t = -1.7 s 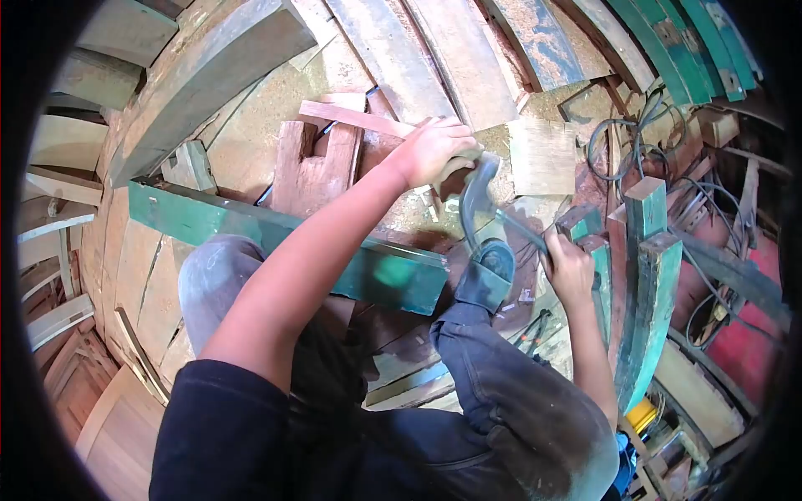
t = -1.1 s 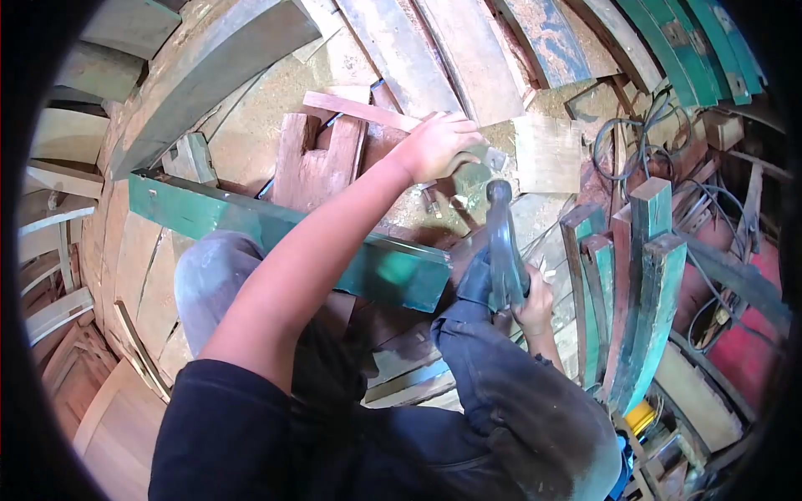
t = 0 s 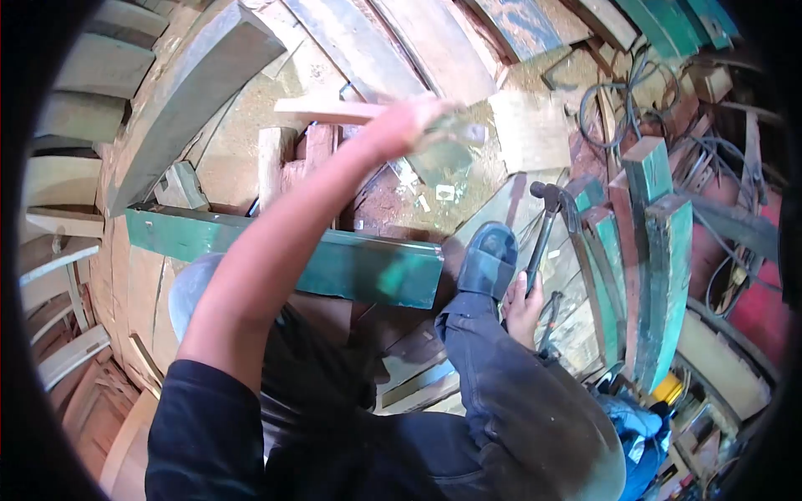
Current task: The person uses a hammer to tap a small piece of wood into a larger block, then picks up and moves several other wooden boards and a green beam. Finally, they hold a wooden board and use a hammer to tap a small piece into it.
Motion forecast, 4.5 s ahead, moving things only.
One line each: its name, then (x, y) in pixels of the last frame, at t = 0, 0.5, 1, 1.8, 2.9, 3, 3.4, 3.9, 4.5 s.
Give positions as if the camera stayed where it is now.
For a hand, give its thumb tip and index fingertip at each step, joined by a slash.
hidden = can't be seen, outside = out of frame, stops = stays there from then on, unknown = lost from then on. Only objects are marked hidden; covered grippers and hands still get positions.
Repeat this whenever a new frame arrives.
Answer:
claw hammer with black handle: (543, 238) (525, 246) (527, 246) (531, 246) stops
small wooden frame with glass pane: (373, 114) (388, 111) (380, 108) (380, 108) (394, 110) (393, 109) (402, 123) (407, 125) (395, 130)
left hand: (450, 135)/(457, 111) (457, 122)/(468, 108) (610, 122)/(625, 114) (664, 182)/(664, 181) (385, 116)/(391, 94) (381, 116)/(388, 93) (398, 133)/(401, 103) (448, 140)/(447, 112) (441, 148)/(440, 114)
right hand: (522, 273)/(517, 281) (505, 284)/(503, 290) (506, 281)/(503, 285) (506, 282)/(505, 284) (503, 183)/(523, 157) (481, 154)/(500, 126) (495, 146)/(501, 137) (495, 145)/(505, 132) (461, 166)/(477, 140)

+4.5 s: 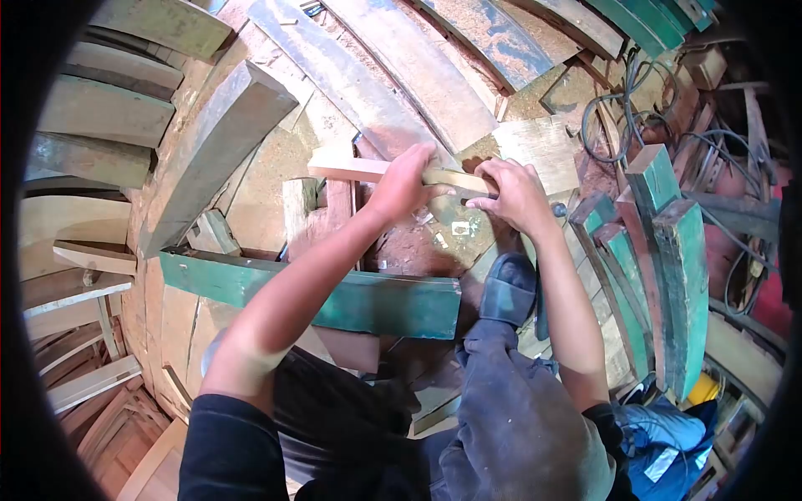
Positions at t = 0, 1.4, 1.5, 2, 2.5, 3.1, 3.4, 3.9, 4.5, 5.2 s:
claw hammer with black handle: (540, 276) (540, 276) (542, 259) (545, 259) (554, 263) (476, 241) (462, 239) (464, 241) (463, 233) (466, 240)
small wooden frame with glass pane: (406, 175) (410, 172) (411, 170) (414, 170) (410, 170) (387, 167) stops
left hand: (449, 189)/(444, 157) (436, 173)/(442, 160) (440, 172)/(445, 160) (450, 175)/(450, 163) (450, 176)/(448, 166) (447, 177)/(445, 167) stops
right hand: (469, 204)/(482, 177) (546, 253)/(548, 243) (545, 264)/(549, 253) (540, 290)/(551, 280) (546, 287)/(550, 284) (493, 275)/(501, 275) (491, 268)/(500, 269) (491, 275)/(499, 269) stops

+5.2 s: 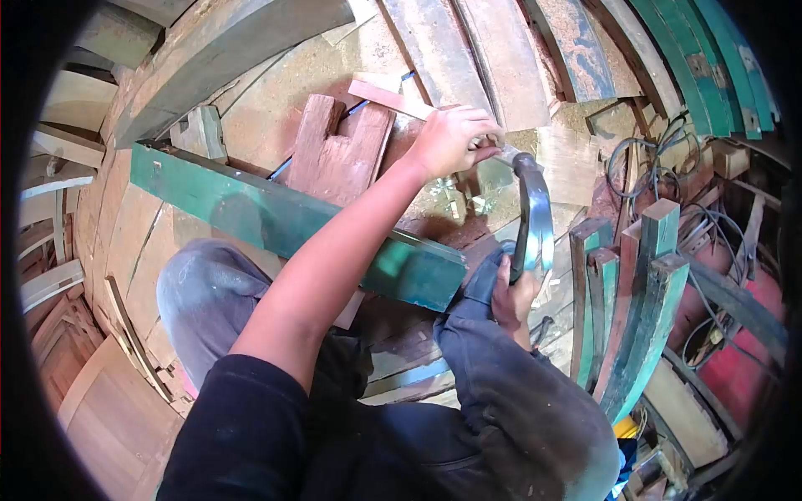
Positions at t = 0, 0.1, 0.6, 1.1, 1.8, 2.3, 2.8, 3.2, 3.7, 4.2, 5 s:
claw hammer with black handle: (526, 223) (528, 223) (518, 214) (547, 214) (533, 210) (529, 205) (527, 204) (527, 208) (552, 217) (530, 213) (525, 209)
right hand: (498, 262)/(509, 256) (503, 260)/(512, 255) (499, 254)/(507, 248) (521, 254)/(524, 257) (513, 254)/(517, 255) (518, 250)/(522, 252) (518, 247)/(521, 246) (517, 253)/(522, 252) (522, 260)/(525, 261) (513, 255)/(517, 252) (519, 251)/(529, 243)

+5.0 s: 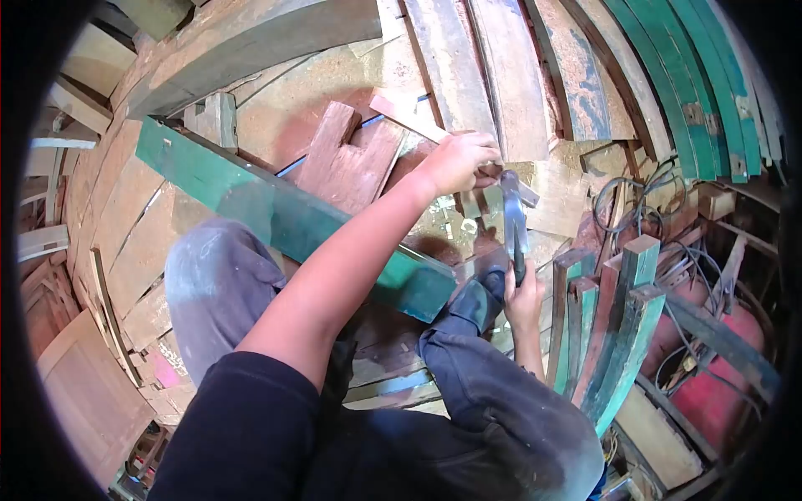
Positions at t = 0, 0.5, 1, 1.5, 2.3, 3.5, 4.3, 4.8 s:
claw hammer with black handle: (516, 234) (523, 256) (510, 254) (506, 241) (516, 230) (545, 254) (531, 245) (521, 230)
right hand: (507, 273)/(518, 266) (509, 285)/(515, 279) (512, 283)/(524, 278) (525, 272)/(536, 260) (529, 270)/(545, 260) (518, 283)/(522, 278) (509, 275)/(513, 267) (510, 265)/(515, 258)

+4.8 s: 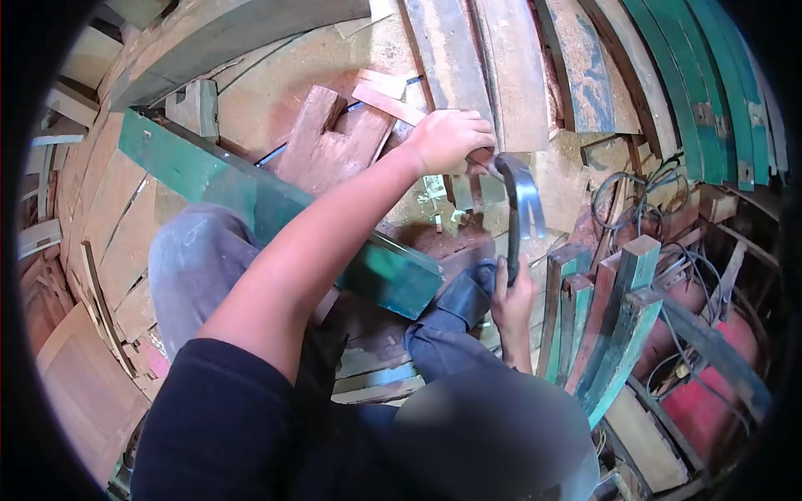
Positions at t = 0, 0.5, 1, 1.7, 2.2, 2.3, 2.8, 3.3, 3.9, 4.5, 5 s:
claw hammer with black handle: (515, 225) (545, 253) (507, 227) (537, 247) (542, 272) (542, 271) (500, 254) (524, 240) (506, 225) (542, 286) (531, 289)
small wooden frame with glass pane: (439, 129) (443, 133) (444, 131) (444, 131) (457, 131) (460, 132) (444, 136) (436, 132) (435, 129) (458, 131) (469, 133)
left hand: (477, 166)/(486, 147) (477, 166)/(485, 149) (479, 167)/(487, 147) (486, 170)/(487, 145) (505, 159)/(499, 132) (506, 160)/(501, 132) (481, 175)/(492, 142) (474, 168)/(489, 148) (479, 168)/(490, 150) (501, 159)/(504, 135) (512, 163)/(526, 139)
right hand: (502, 263)/(507, 255) (510, 278)/(508, 278) (497, 262)/(503, 260) (504, 277)/(500, 282) (513, 287)/(500, 297) (513, 287)/(501, 297) (491, 281)/(499, 279) (500, 275)/(506, 269) (492, 263)/(497, 261) (519, 303)/(506, 315) (507, 307)/(496, 315)

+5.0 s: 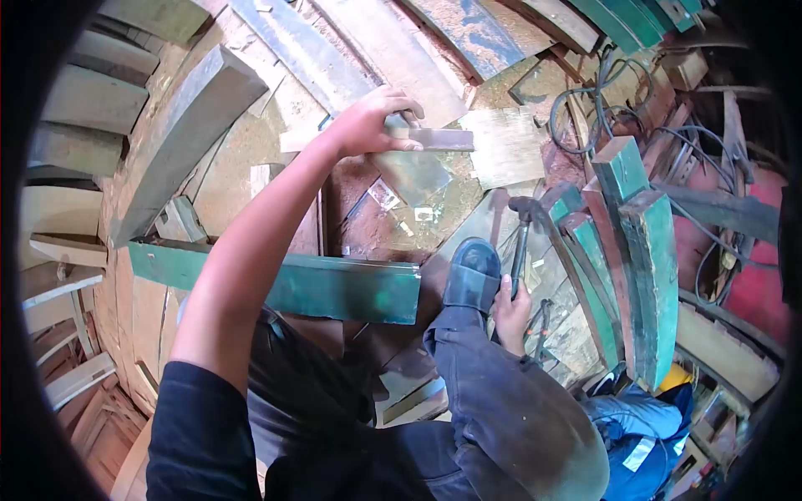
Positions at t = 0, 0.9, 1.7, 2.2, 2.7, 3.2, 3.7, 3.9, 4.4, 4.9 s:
claw hammer with black handle: (520, 250) (504, 264) (503, 279) stops
left hand: (417, 145)/(419, 117) (629, 171)/(628, 173) (415, 74)/(423, 65) (347, 151)/(359, 139) (353, 142)/(364, 148) (411, 158)/(413, 132) (414, 161)/(414, 141) stops
right hand: (506, 277)/(500, 290) (501, 287)/(511, 285) (508, 196)/(526, 171) (441, 165)/(443, 165) (466, 142)/(465, 147) (478, 147)/(477, 149) (435, 158)/(442, 135) (437, 165)/(439, 146) (444, 176)/(439, 156) (446, 156)/(446, 136)

